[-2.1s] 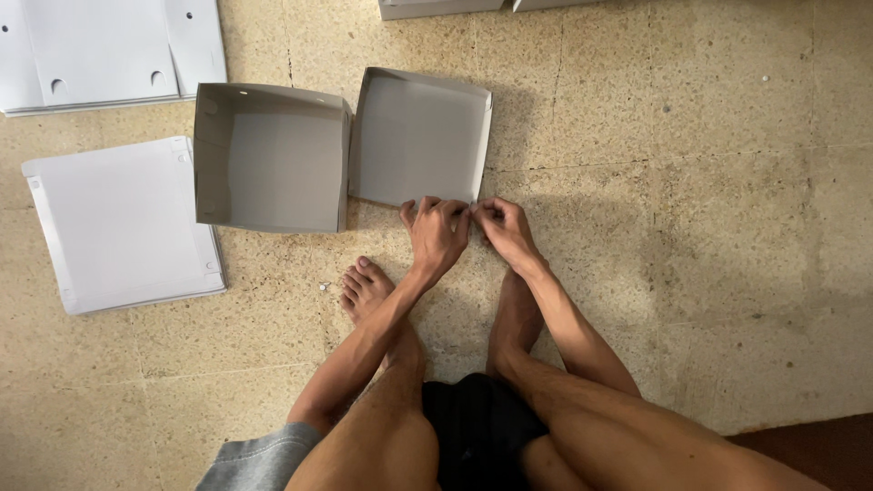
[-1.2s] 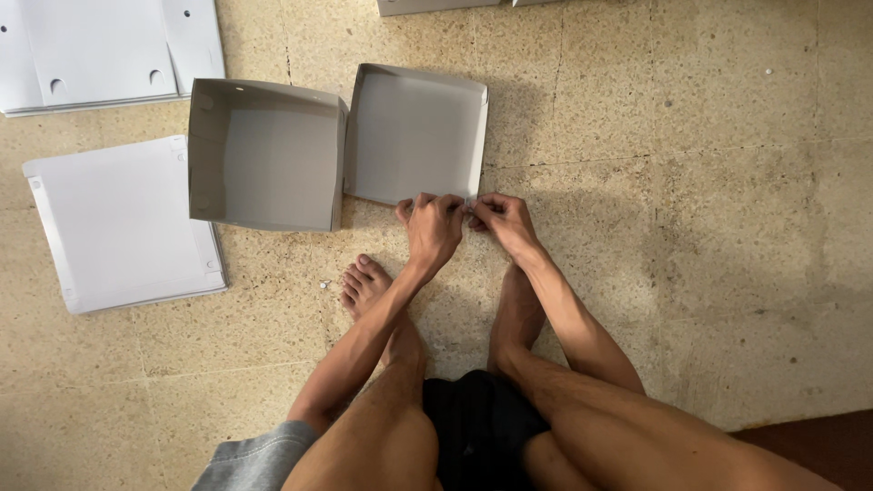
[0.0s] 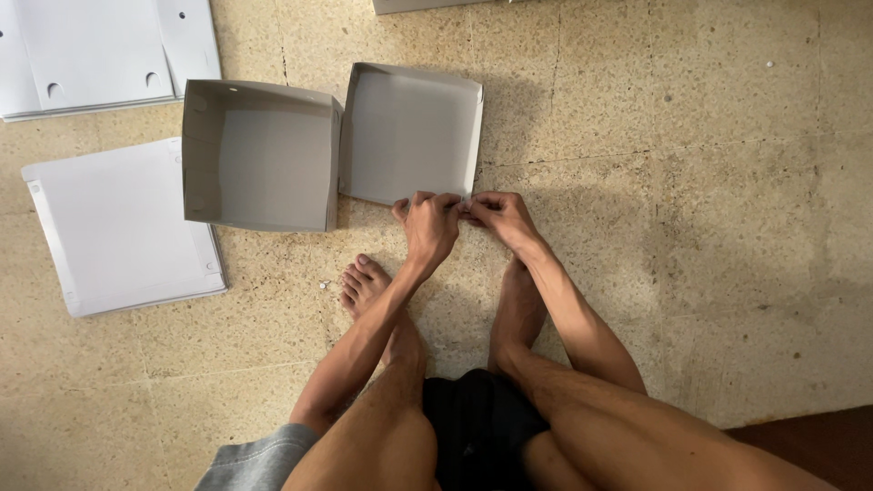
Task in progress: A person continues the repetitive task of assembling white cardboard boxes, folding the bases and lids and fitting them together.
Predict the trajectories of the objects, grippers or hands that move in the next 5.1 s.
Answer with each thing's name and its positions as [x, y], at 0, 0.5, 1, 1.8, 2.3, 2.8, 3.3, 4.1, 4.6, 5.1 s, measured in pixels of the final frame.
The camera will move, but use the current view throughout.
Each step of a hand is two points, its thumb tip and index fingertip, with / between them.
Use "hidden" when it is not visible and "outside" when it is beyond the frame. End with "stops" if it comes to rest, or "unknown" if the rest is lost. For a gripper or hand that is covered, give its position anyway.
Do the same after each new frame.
shallow white cardboard box lid: [411, 135] [411, 135] [410, 136] [407, 136] [407, 138] [406, 138] [406, 138] [452, 163] stops
left hand: [457, 206]/[459, 204] [454, 207]/[460, 204] [452, 212]/[458, 204] [452, 206]/[453, 205] [451, 207]/[453, 207] [448, 203]/[454, 204] [445, 201]/[452, 201] [404, 216]/[381, 214] [397, 225]/[394, 224] [399, 236]/[397, 217]
right hand: [458, 203]/[457, 204] [460, 201]/[459, 202] [459, 209]/[459, 209] [457, 210]/[453, 210] [464, 212]/[460, 206] [460, 209]/[457, 207] [458, 210]/[462, 211] [511, 215]/[520, 226] [506, 222]/[513, 229] [501, 240]/[505, 218]

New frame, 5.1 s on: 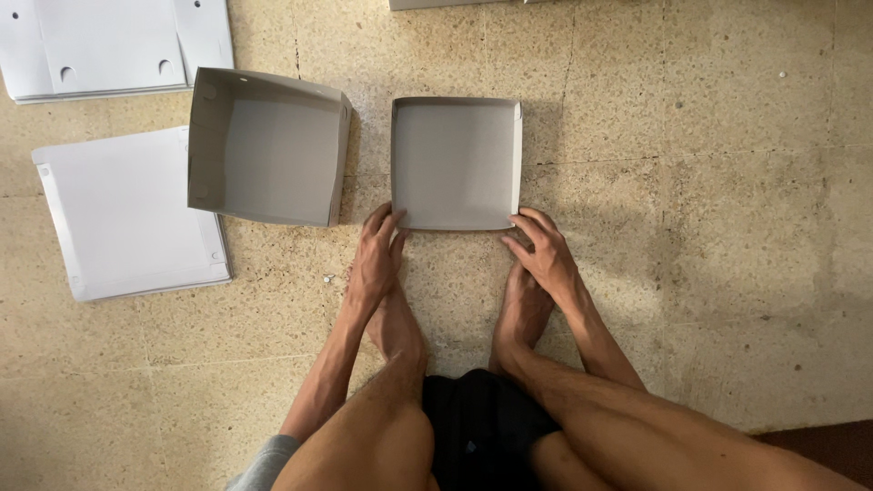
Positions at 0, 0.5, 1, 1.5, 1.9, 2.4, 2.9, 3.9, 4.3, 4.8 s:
left hand: [404, 232]/[402, 212] [398, 225]/[398, 227] [396, 224]/[401, 231] [395, 224]/[399, 231] [396, 182]/[379, 167] [391, 99]/[393, 79] [390, 105]/[406, 95] [395, 107]/[406, 100] [396, 109]/[405, 101] [398, 113]/[397, 92]
right hand: [505, 239]/[511, 218] [504, 230]/[509, 231] [503, 225]/[509, 232] [503, 226]/[509, 233] [511, 202]/[523, 198] [509, 93]/[503, 80] [517, 106]/[505, 104] [519, 119]/[513, 110] [520, 118]/[513, 111] [520, 110]/[512, 99]

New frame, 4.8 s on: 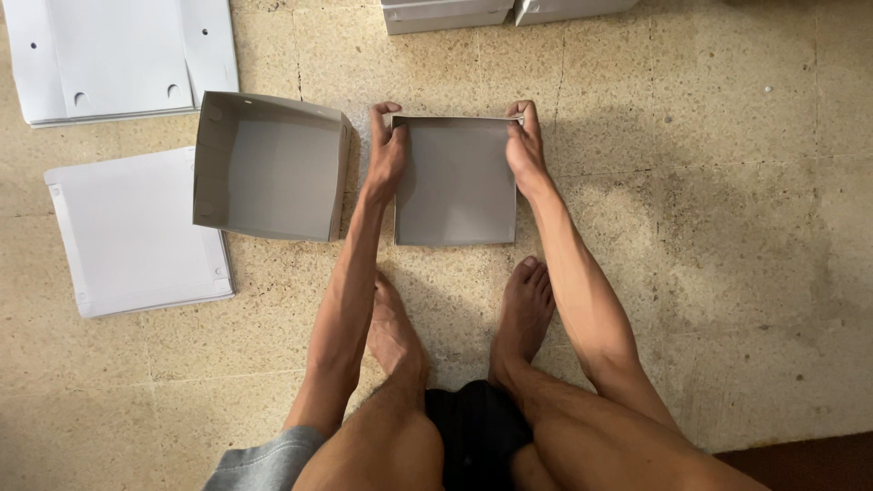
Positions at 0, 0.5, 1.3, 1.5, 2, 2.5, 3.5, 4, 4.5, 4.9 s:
shallow white cardboard box lid: [456, 180] [471, 167] [471, 195] [473, 191] [501, 192] [451, 185] [449, 180] stops
deep white cardboard box base: [270, 166] [270, 166] [270, 166] [288, 164] [429, 186] [429, 186] hidden hidden hidden hidden
left hand: [398, 128]/[397, 107] [430, 147]/[444, 149] [312, 160]/[300, 141] [377, 199]/[360, 171] [420, 164]/[447, 159] [412, 196]/[361, 172] [399, 177]/[373, 155] [409, 219]/[389, 202] [398, 213]/[391, 207] [395, 228]/[385, 219]
right hand: [516, 123]/[508, 113] [571, 102]/[534, 81] [565, 131]/[538, 134] [571, 133]/[542, 133] [583, 117]/[558, 124] [518, 157]/[513, 164] [512, 171]/[517, 155] [512, 182]/[516, 162] [506, 187]/[519, 164] [508, 191]/[520, 166]

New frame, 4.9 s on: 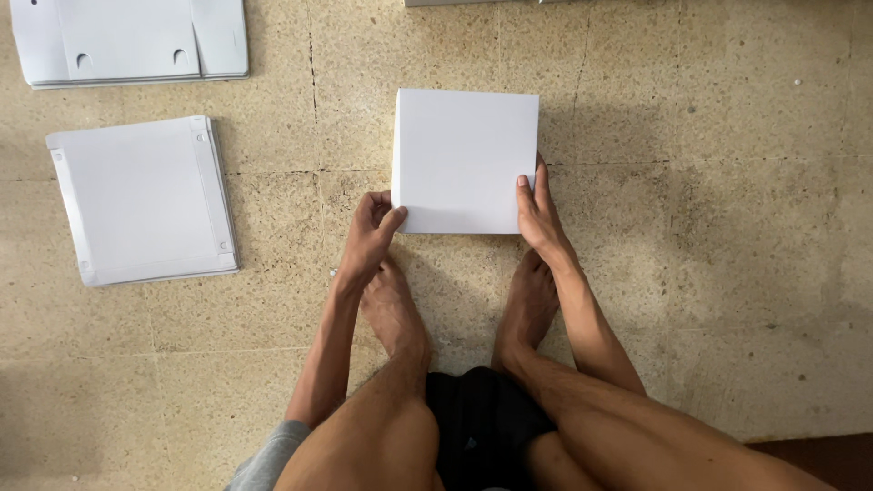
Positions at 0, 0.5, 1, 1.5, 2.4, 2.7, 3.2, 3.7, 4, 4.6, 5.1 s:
shallow white cardboard box lid: [465, 161] [467, 161] [469, 216] [473, 238] [418, 270] [417, 264] [417, 267] [414, 265] [413, 263] [414, 264] [506, 200]
deep white cardboard box base: hidden hidden hidden [489, 198] [425, 230] [421, 223] [421, 226] [416, 224] [418, 221] [419, 223] [492, 159]
left hand: [406, 214]/[395, 204] [412, 138]/[384, 117] [419, 135]/[423, 126] [455, 191]/[432, 133] [481, 288]/[514, 222] [490, 285]/[527, 211] [488, 284]/[495, 249] [483, 285]/[478, 257] [484, 280]/[475, 253] [486, 284]/[477, 257] [485, 206]/[446, 147]
right hand: [523, 181]/[537, 155] [533, 129]/[552, 110] [526, 147]/[523, 151] [526, 199]/[518, 169] [486, 296]/[503, 256] [487, 294]/[511, 256] [485, 293]/[507, 258] [483, 293]/[504, 257] [482, 286]/[502, 246] [484, 289]/[504, 251] [511, 251]/[553, 181]

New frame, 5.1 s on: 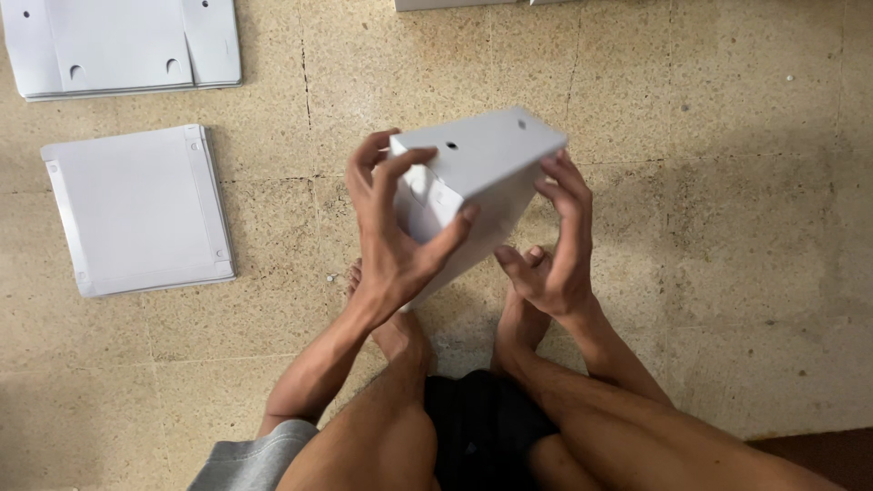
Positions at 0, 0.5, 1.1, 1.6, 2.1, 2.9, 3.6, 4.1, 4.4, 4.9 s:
shallow white cardboard box lid: [491, 205] [512, 175] [494, 183] [495, 181] [500, 176] [486, 179] [479, 180] [462, 192] [466, 185] [416, 184]
deep white cardboard box base: [457, 170] [479, 174] [471, 178] [472, 177] [474, 177] [466, 181] [462, 179] [440, 189] [414, 185] [407, 205]
left hand: [470, 212]/[429, 154] [490, 213]/[496, 175] [510, 205]/[506, 198] [519, 214]/[517, 200] [516, 219]/[519, 203] [506, 220]/[514, 205] [507, 209]/[497, 203] [444, 216]/[408, 186] [428, 215]/[376, 182] [330, 182]/[335, 180]
right hand: [497, 255]/[537, 184] [509, 223]/[548, 162] [535, 222]/[544, 175] [530, 214]/[542, 166] [532, 217]/[549, 166] [525, 217]/[521, 177] [516, 209]/[510, 171] [478, 249]/[484, 155] [459, 221]/[444, 161] [459, 193]/[477, 139]

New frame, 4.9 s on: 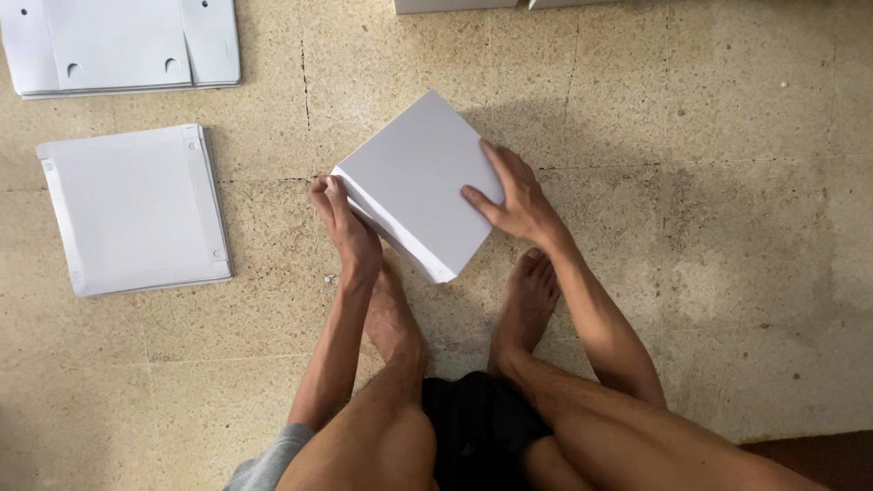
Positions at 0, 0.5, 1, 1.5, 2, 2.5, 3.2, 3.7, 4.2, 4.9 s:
shallow white cardboard box lid: [421, 183] [447, 188] [546, 124] hidden hidden hidden hidden hidden hidden hidden
deep white cardboard box base: [409, 205] hidden hidden hidden hidden hidden outside stops
left hand: [333, 181]/[337, 179] [354, 155]/[359, 158] [446, 191]/[411, 153] outside unknown
right hand: [461, 193]/[480, 140] [491, 177]/[499, 141] [591, 157]/[594, 111] [534, 188]/[545, 167] [528, 197]/[543, 176] [524, 199]/[539, 177] [523, 210]/[543, 187] [514, 213]/[529, 188] [510, 220]/[523, 193] [507, 220]/[519, 193]

